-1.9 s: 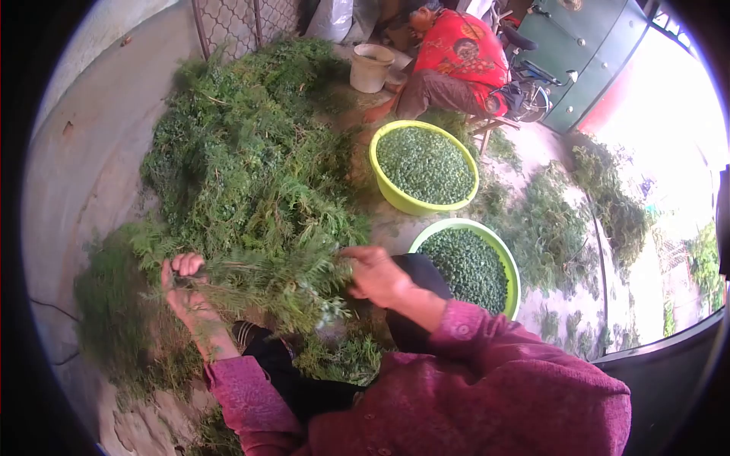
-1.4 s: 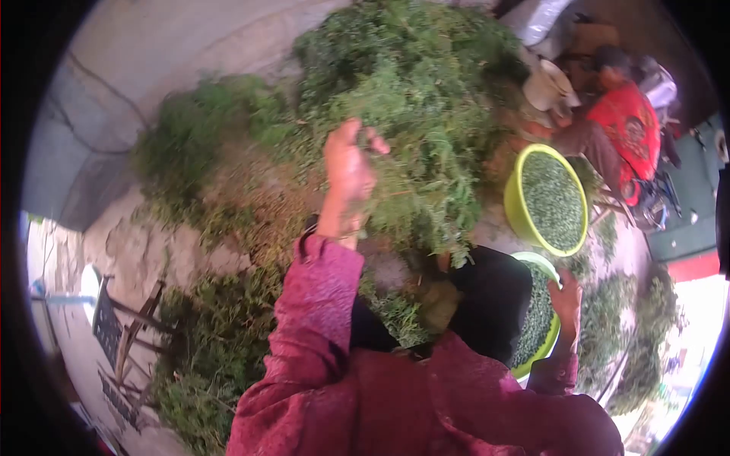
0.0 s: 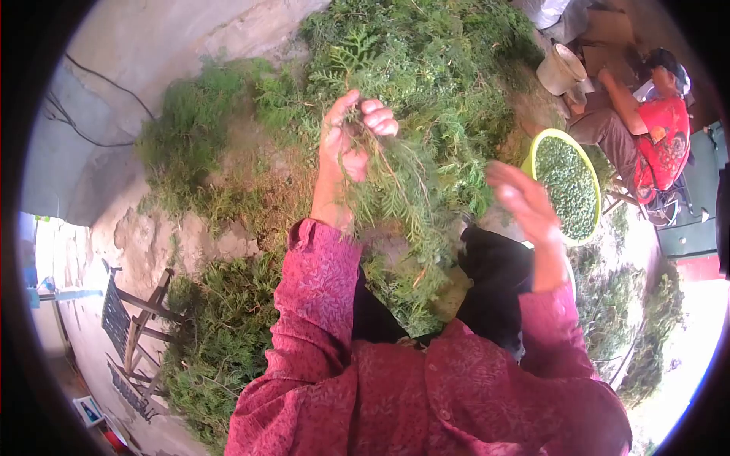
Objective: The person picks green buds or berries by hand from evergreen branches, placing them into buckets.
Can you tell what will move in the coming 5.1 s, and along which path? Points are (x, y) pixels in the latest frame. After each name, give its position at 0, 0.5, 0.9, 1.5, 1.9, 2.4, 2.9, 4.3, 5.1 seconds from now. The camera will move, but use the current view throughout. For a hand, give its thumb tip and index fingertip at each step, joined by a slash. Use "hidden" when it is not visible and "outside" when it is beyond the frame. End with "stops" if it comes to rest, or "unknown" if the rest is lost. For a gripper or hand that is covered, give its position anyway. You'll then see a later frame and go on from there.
evergreen branch: (390, 171) (412, 124) (389, 132) (391, 139) (381, 126) (370, 123) (362, 127) (328, 140) (290, 112)
left hand: (336, 107)/(353, 99) (368, 105)/(412, 119) (425, 136)/(416, 127) (352, 108)/(361, 110) (330, 106)/(346, 101) (320, 99)/(337, 97) (312, 108)/(322, 108) (291, 96)/(311, 99) (316, 95)/(332, 104)
right hand: (500, 189)/(496, 167) (434, 135)/(427, 137) (421, 149)/(415, 145) (462, 115)/(456, 116) (447, 124)/(430, 128) (426, 141)/(415, 132) (419, 146)/(415, 146) (410, 148)/(406, 149) (390, 159)/(401, 161)

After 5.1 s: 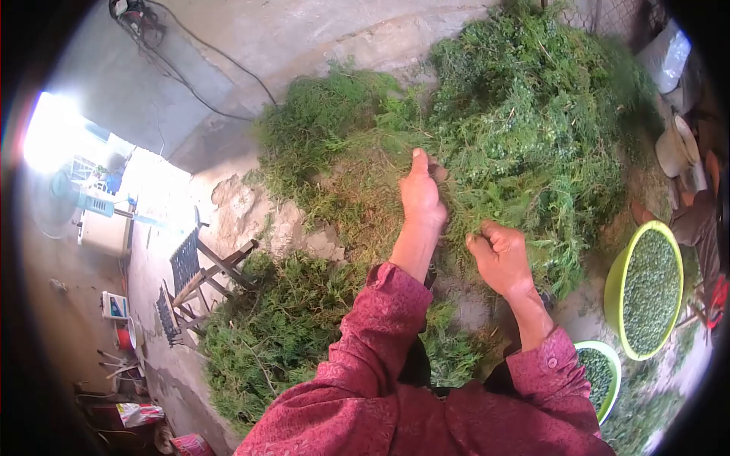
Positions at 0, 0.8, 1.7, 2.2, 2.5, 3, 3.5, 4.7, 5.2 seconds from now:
evergreen branch: (390, 160) (392, 163) (480, 225) (420, 193) (431, 178) (442, 167) (462, 176) (466, 163) (435, 163)
handful of green berries: hidden hidden hidden hidden hidden (528, 225) hidden hidden (555, 231)
left hand: (418, 149)/(433, 160) (411, 147)/(427, 159) (502, 223)/(508, 206) (420, 148)/(430, 164) (441, 153)/(451, 170) (471, 167)/(473, 186) (473, 177)/(452, 171) (479, 184)/(469, 184) (440, 164)/(437, 164)
right hand: (471, 238)/(482, 243) (473, 232)/(478, 224) (531, 213)/(530, 222) (534, 229)/(538, 231) (556, 205)/(553, 208) (518, 220)/(524, 215) (545, 210)/(542, 224) (500, 232)/(513, 221) (558, 204)/(557, 205)

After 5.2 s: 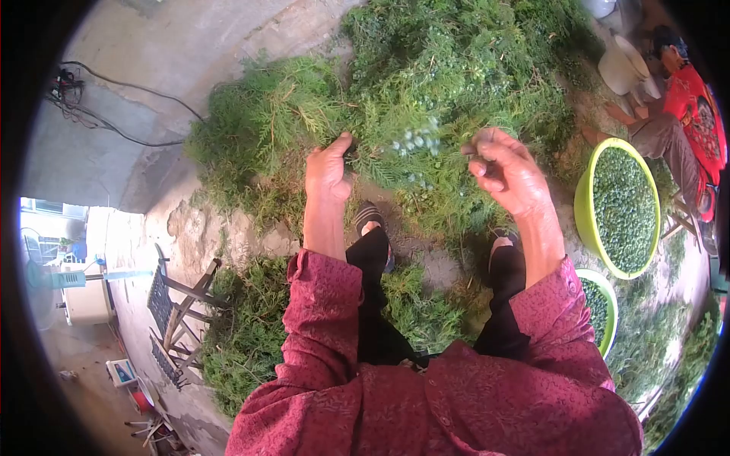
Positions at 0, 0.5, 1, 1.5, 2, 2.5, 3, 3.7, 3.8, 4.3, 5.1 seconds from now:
evergreen branch: (342, 131) (353, 128) (359, 118) (365, 102) (360, 104) (331, 125) (359, 124) (338, 128) (326, 132) (379, 132) (324, 133)
handful of green berries: (488, 168) (444, 178) (439, 170) (432, 182) (428, 194) (436, 220) (457, 172) (449, 206) (453, 213) (449, 206) (443, 197)
left hand: (347, 131)/(345, 131) (365, 129)/(362, 133) (369, 130)/(368, 131) (364, 125)/(367, 126) (356, 122)/(362, 126) (318, 128)/(318, 134) (345, 120)/(346, 133) (315, 129)/(321, 138) (312, 133)/(319, 140) (365, 129)/(374, 143) (311, 144)/(320, 137)
right hand: (484, 138)/(483, 139) (437, 149)/(444, 156) (440, 153)/(435, 159) (435, 149)/(425, 159) (422, 171)/(413, 174) (431, 202)/(419, 200) (454, 136)/(444, 152) (433, 188)/(432, 193) (440, 196)/(436, 201) (418, 174)/(414, 166) (431, 179)/(423, 179)

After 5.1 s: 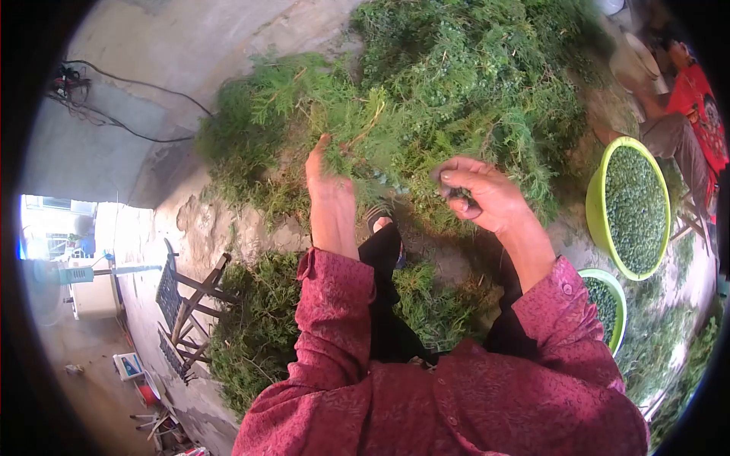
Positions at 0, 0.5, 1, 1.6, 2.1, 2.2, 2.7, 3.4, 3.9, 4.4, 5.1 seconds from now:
evergreen branch: (336, 128) (359, 129) (366, 136) (359, 137) (284, 211) (258, 257) hidden hidden hidden hidden hidden
handful of green berries: (457, 194) (425, 207) (415, 216) (434, 246) (460, 213) (465, 207) (459, 222) (458, 222) (520, 222) hidden hidden
left hand: (323, 139)/(333, 132) (339, 125)/(352, 129) (345, 125)/(355, 135) (336, 128)/(345, 131) (265, 201)/(276, 206) (246, 244)/(251, 254) (330, 250)/(324, 236) (431, 212)/(430, 220) (383, 214)/(385, 221) (339, 223)/(340, 227) (349, 242)/(345, 233)
right hand: (446, 175)/(438, 175) (413, 177)/(403, 185) (402, 202)/(399, 204) (421, 230)/(414, 241) (457, 186)/(449, 197) (465, 181)/(457, 191) (463, 180)/(440, 199) (455, 187)/(433, 200) (515, 198)/(505, 197) (607, 296)/(610, 290) (482, 247)/(474, 241)

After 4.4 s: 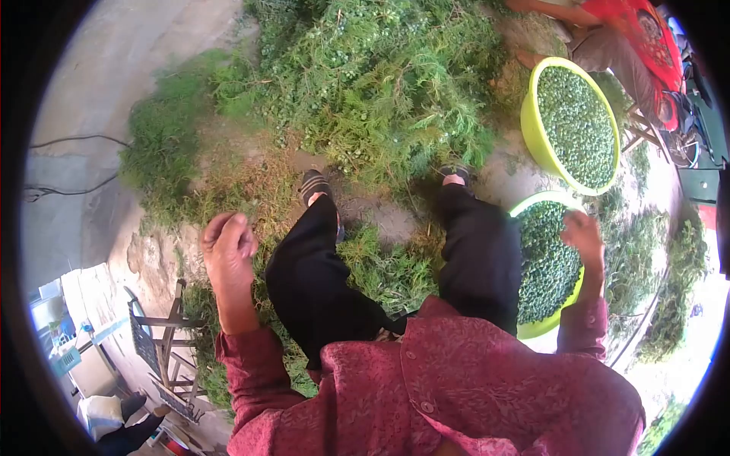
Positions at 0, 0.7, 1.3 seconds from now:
left hand: (242, 216)/(245, 221) (278, 229)/(272, 222) (398, 160)/(406, 148)
right hand: (568, 217)/(569, 210) (418, 196)/(409, 191) (421, 163)/(412, 165)

